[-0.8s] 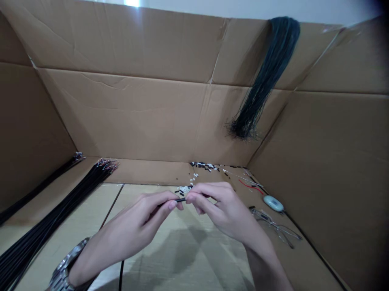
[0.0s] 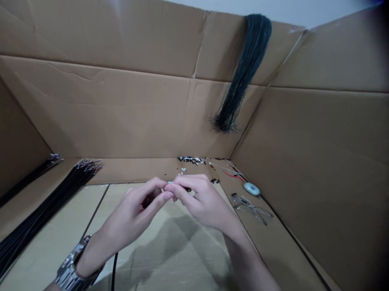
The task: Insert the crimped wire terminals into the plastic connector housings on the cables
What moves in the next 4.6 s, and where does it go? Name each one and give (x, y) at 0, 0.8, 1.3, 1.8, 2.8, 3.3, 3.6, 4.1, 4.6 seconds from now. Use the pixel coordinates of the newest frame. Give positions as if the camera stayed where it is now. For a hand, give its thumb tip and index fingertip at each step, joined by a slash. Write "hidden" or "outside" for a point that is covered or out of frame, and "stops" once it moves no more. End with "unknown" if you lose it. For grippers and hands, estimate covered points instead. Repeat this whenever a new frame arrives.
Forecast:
black cable: (114, 267) (135, 263) (130, 266) (124, 253) (112, 270) (106, 274) (106, 274) (109, 276) (113, 280)
small black connector housing: hidden hidden (192, 187) (194, 172) (169, 194) (169, 205) (169, 205) (170, 194) (169, 197)
left hand: (170, 193)/(169, 197) (169, 183)/(175, 188) (173, 187)/(179, 190) (174, 178)/(179, 188) (169, 194)/(158, 220) (172, 203)/(159, 230) (174, 201)/(161, 229) (167, 196)/(169, 215) (164, 204)/(175, 190)
right hand: (171, 183)/(184, 201) (189, 191)/(188, 185) (189, 188)/(188, 183) (192, 170)/(192, 175) (175, 198)/(165, 197) (170, 205)/(164, 205) (169, 205)/(164, 203) (174, 195)/(167, 195) (176, 193)/(168, 197)

